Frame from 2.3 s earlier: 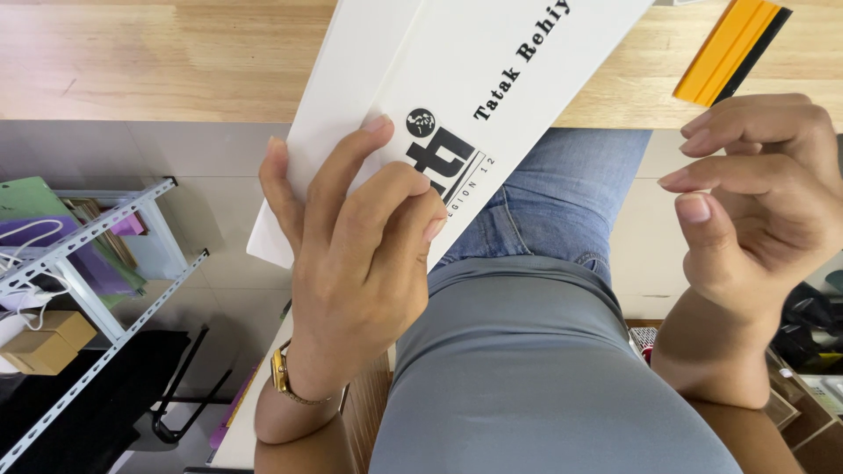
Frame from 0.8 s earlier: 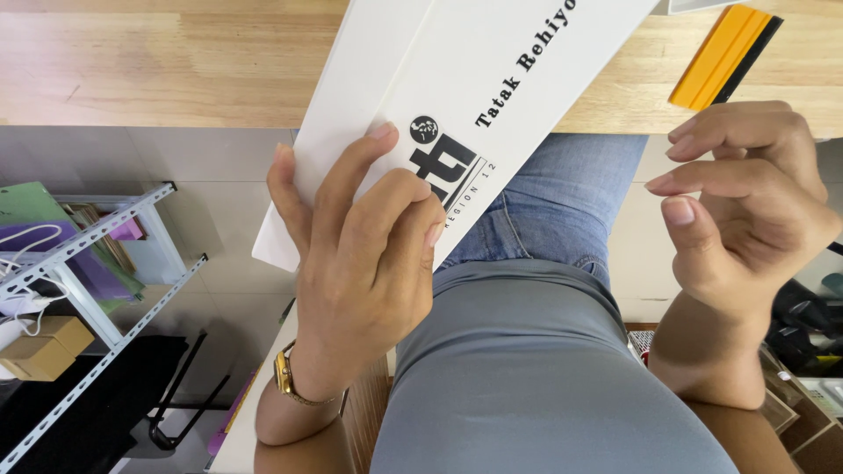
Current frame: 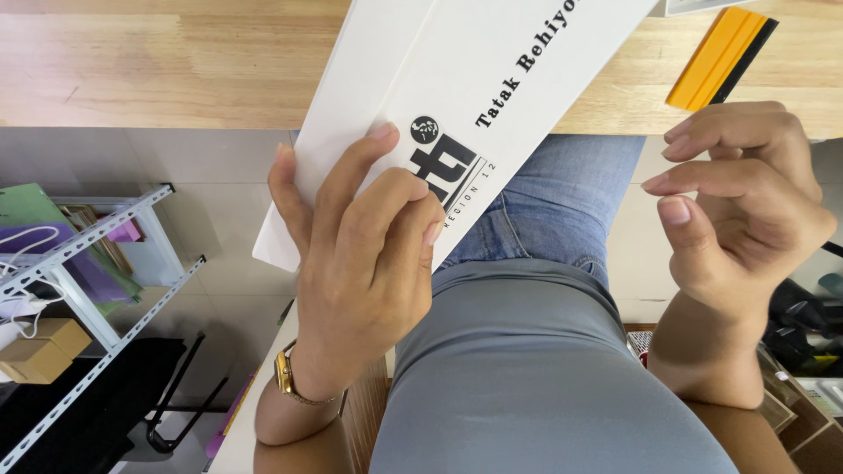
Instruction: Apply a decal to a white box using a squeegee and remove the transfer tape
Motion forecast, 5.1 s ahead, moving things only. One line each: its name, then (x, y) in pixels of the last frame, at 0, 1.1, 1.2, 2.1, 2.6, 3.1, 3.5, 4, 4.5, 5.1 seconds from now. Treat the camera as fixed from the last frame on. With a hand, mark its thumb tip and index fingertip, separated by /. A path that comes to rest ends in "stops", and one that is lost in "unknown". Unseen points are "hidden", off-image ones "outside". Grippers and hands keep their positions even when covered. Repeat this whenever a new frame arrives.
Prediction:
left hand: (396, 207)/(424, 232) (454, 231)/(434, 213) (458, 223)/(435, 219) (450, 219)/(432, 228) (451, 223)/(431, 231) (447, 221)/(431, 231) (447, 221)/(431, 230) (446, 218)/(430, 228) stops
right hand: (673, 192)/(657, 183) (515, 219)/(510, 185) (511, 213)/(505, 182) stops

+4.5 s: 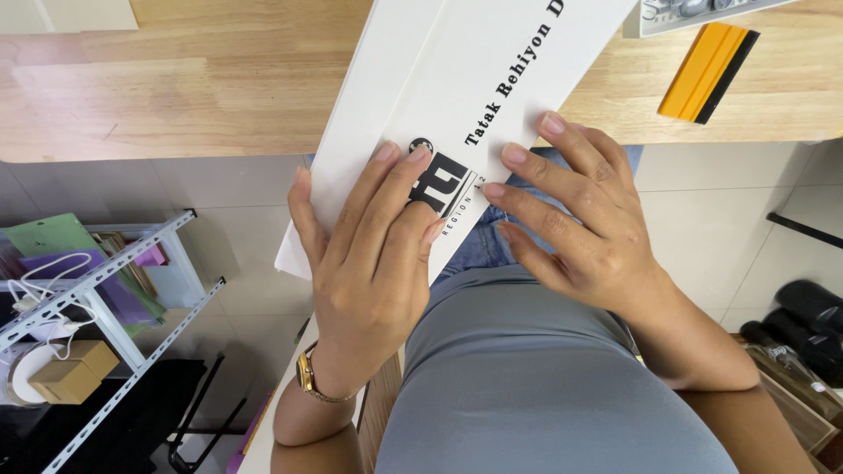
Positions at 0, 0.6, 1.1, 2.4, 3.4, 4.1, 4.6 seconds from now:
left hand: (437, 218)/(429, 228) (438, 218)/(430, 226) (438, 219)/(430, 226) (436, 214)/(428, 228) (431, 214)/(427, 226) (461, 236)/(433, 204) (438, 204)/(430, 226)

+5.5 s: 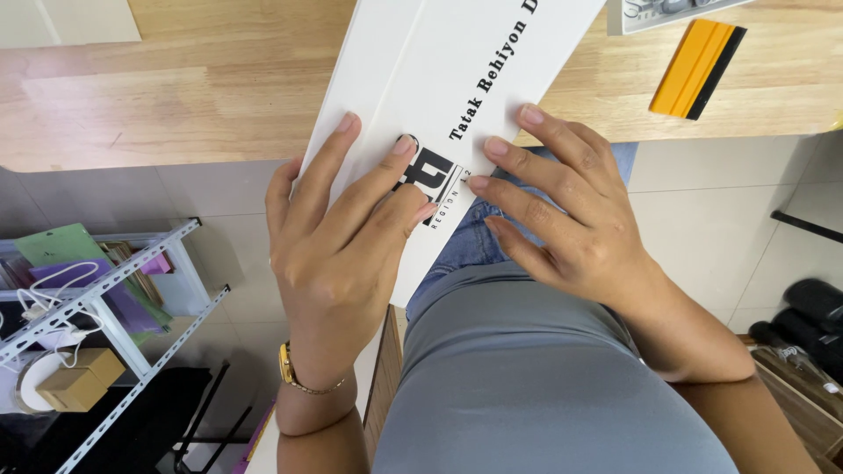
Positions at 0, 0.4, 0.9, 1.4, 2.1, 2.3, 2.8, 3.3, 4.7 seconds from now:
white box with black logo and lettering: (433, 108) (425, 115) (362, 115) (356, 120) (354, 122) (353, 122) (354, 122) (354, 123) (374, 121)
small piece of clear transfer tape: hidden hidden (398, 210) (398, 204) (395, 202) (395, 202) (397, 202) (394, 202) (411, 181)
left hand: (428, 188)/(415, 212) (433, 240)/(392, 189) (383, 262)/(309, 173) (363, 262)/(305, 172) (356, 262)/(305, 172) (356, 263)/(305, 172) (355, 268)/(305, 172) (356, 267)/(306, 173) (416, 234)/(366, 205)
right hand: (490, 211)/(477, 184) (420, 225)/(425, 193) (394, 211)/(410, 209) (397, 207)/(413, 205) (392, 208)/(418, 203) (393, 206)/(420, 203) (397, 204)/(423, 204) (395, 206)/(423, 202) (423, 198)/(443, 181)

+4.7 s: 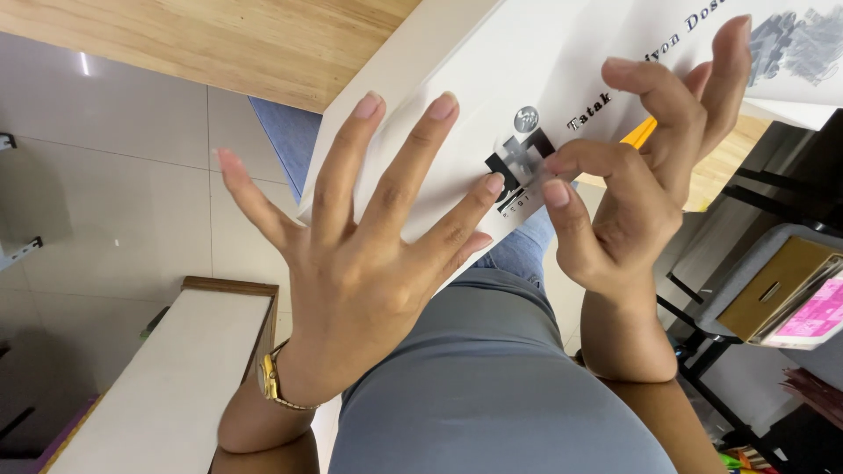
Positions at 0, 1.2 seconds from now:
left hand: (514, 218)/(502, 170) (483, 204)/(498, 193)
right hand: (564, 179)/(549, 168) (553, 158)/(548, 167)

